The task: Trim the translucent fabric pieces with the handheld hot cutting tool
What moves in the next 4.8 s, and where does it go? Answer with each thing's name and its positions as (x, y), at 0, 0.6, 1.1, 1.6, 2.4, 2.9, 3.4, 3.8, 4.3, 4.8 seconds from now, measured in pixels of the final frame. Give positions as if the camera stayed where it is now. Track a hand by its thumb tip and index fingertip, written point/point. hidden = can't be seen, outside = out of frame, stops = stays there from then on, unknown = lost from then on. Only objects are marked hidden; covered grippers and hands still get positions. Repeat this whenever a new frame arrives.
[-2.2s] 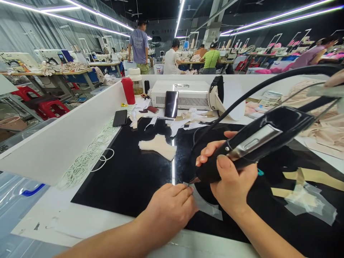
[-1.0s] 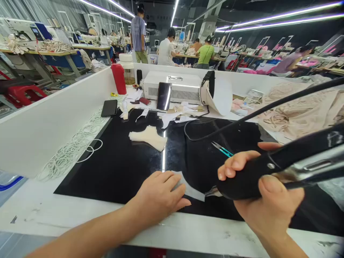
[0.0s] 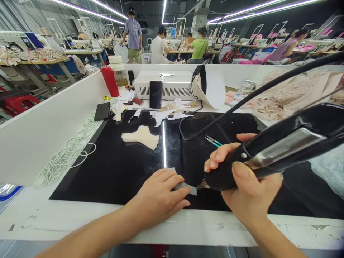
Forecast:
black handheld hot cutting tool: (277, 148) (280, 165) (279, 157) (224, 145) (174, 147) (173, 149) (211, 142) (212, 137) (204, 141) (195, 152)
single translucent fabric piece: (180, 183) (181, 184) (181, 184) (167, 183) (157, 188) (156, 189) (168, 185) (172, 184) (170, 184) (169, 187)
left hand: (188, 202)/(190, 192) (188, 202)/(190, 192) (188, 203)/(191, 192) (149, 195)/(152, 182) (142, 184)/(148, 180) (142, 185)/(150, 182) (151, 185)/(160, 180) (159, 197)/(172, 175) (161, 201)/(172, 175) (162, 206)/(174, 175)
right hand: (235, 162)/(244, 140) (253, 174)/(258, 143) (237, 168)/(245, 144) (180, 166)/(199, 136) (149, 155)/(161, 137) (147, 163)/(160, 143) (187, 144)/(203, 127) (182, 145)/(196, 129) (178, 148)/(193, 131) (174, 157)/(190, 137)

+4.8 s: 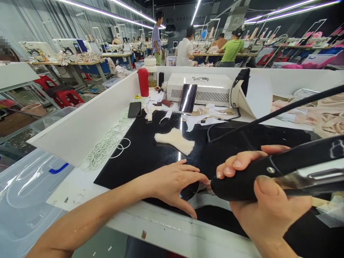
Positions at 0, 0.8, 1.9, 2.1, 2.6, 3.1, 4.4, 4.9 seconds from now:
black handheld hot cutting tool: (285, 172) (284, 177) (318, 163) (314, 163) (306, 176) (311, 200) (340, 202) (335, 192)
single translucent fabric piece: (205, 199) (204, 198) (198, 192) (199, 192) (199, 193) (199, 194) (212, 203) (213, 198)
left hand: (197, 218)/(212, 186) (198, 217)/(206, 193) (205, 222)/(207, 185) (205, 224)/(207, 185) (206, 225)/(210, 185) (207, 225)/(210, 186) (204, 207)/(213, 205) (203, 204)/(211, 199)
right hand: (252, 172)/(266, 151) (258, 180)/(269, 154) (261, 166)/(279, 150) (263, 166)/(280, 150) (269, 179)/(284, 157) (279, 200)/(294, 173) (302, 204)/(313, 171) (286, 187)/(310, 165)

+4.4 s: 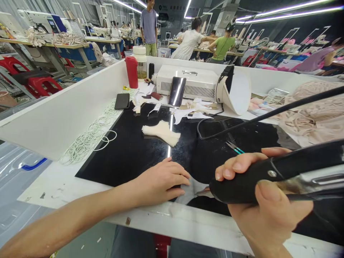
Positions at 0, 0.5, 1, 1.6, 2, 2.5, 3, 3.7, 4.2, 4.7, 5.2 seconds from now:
black handheld hot cutting tool: (285, 176) (285, 170) (278, 169) (271, 180) (291, 172) (315, 153) (334, 152) (320, 141) (328, 127) stops
single translucent fabric piece: (192, 188) (194, 184) (193, 179) (192, 179) (193, 179) (192, 179) (194, 179) (188, 180) (185, 182) (171, 169) (157, 149)
left hand: (185, 192)/(194, 190) (185, 189)/(192, 185) (185, 201)/(195, 192) (187, 210)/(196, 191) (189, 209)/(193, 192) (189, 211)/(198, 189) (189, 210)/(197, 189) (181, 173)/(185, 166) (181, 172)/(182, 172) (170, 160)/(167, 159) (157, 145)/(160, 135)
right hand: (256, 178)/(268, 153) (247, 167)/(267, 148) (248, 167)/(262, 146) (247, 182)/(257, 155) (258, 166)/(275, 148) (258, 154)/(279, 142) (272, 149)/(292, 140) (268, 145)/(290, 132) (199, 173)/(194, 162) (183, 163)/(183, 166) (167, 143)/(166, 146)

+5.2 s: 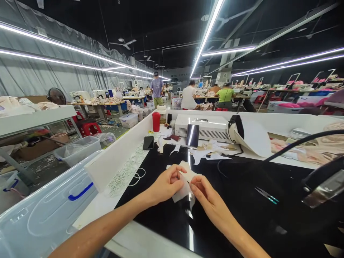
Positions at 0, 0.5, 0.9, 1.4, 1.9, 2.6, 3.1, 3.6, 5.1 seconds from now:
single translucent fabric piece: (184, 188) (185, 170) (186, 170) hidden hidden hidden hidden hidden hidden
tan cardboard template: (341, 250) (341, 250) (341, 250) (341, 250) (341, 250) (341, 250) outside outside (211, 216)
pile of translucent fabric pieces: outside outside outside outside outside outside outside outside (326, 241)
left hand: (184, 184)/(185, 175) (182, 165)/(184, 157) (180, 166)/(184, 161) (163, 159)/(164, 155) (164, 171)/(167, 168) outside (335, 249)/(327, 250) outside (207, 216)/(203, 224)
right hand: (193, 183)/(192, 187) (192, 170)/(192, 172) (191, 174)/(189, 174) (250, 247)/(245, 250) outside outside outside outside (220, 217)/(218, 225)

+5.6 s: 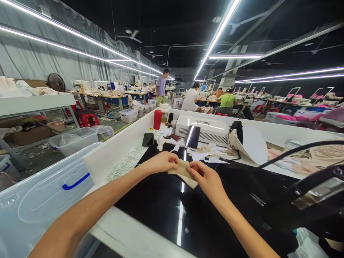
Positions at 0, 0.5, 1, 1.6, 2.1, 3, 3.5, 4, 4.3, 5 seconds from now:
stack of cream fabric pieces: (186, 177) (186, 177) (186, 177) (182, 174) (181, 194) (196, 233) (186, 232) (192, 219) (196, 221) (209, 235)
tan cardboard template: (183, 170) (183, 168) (183, 170) (183, 170) (183, 189) (194, 218) (187, 216) (193, 207) (195, 208) (202, 215)
white elastic band: (133, 173) (133, 173) (133, 173) (133, 173) (133, 173) (133, 173) (133, 173) (134, 174) (138, 182) (154, 197)
left hand: (177, 168)/(176, 167) (179, 165)/(178, 163) (180, 170)/(178, 165) (177, 171)/(178, 168) (184, 211)/(183, 197) (188, 227)/(190, 219) (167, 228)/(170, 210) (135, 181)/(134, 184) (142, 180)/(138, 181) (168, 184)/(165, 192)
right hand: (188, 168)/(188, 169) (188, 166)/(188, 166) (187, 170)/(188, 169) (182, 173)/(187, 172) (189, 187)/(182, 185) (201, 219)/(190, 207) unknown

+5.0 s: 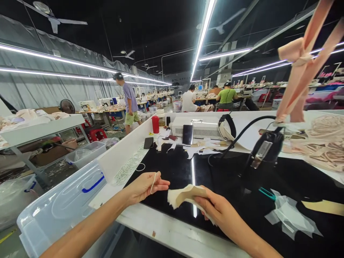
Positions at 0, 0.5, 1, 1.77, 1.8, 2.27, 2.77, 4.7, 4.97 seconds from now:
stack of cream fabric pieces: (187, 196) (191, 205) (193, 217) (202, 202) (202, 202) (201, 201) (201, 203) (233, 225) (230, 227)
tan cardboard template: (191, 191) (194, 200) (195, 212) (199, 198) (198, 198) (199, 198) (201, 199) hidden hidden
white elastic band: (153, 183) (176, 208) (177, 228) (182, 225) (183, 225) (189, 229) (194, 233) hidden hidden
left hand: (163, 172)/(162, 180) (191, 215)/(195, 220) (194, 239)/(193, 246) (202, 221)/(197, 227) (202, 221)/(196, 227) (204, 220)/(202, 227) (201, 218)/(196, 226) outside/(202, 224) (217, 245)/outside
right hand: (196, 195)/(192, 202) (196, 204)/(196, 215) (196, 218)/(195, 230) (198, 226)/(185, 226) (198, 225)/(186, 225) (205, 218)/(197, 222) (213, 226)/(210, 234) unknown

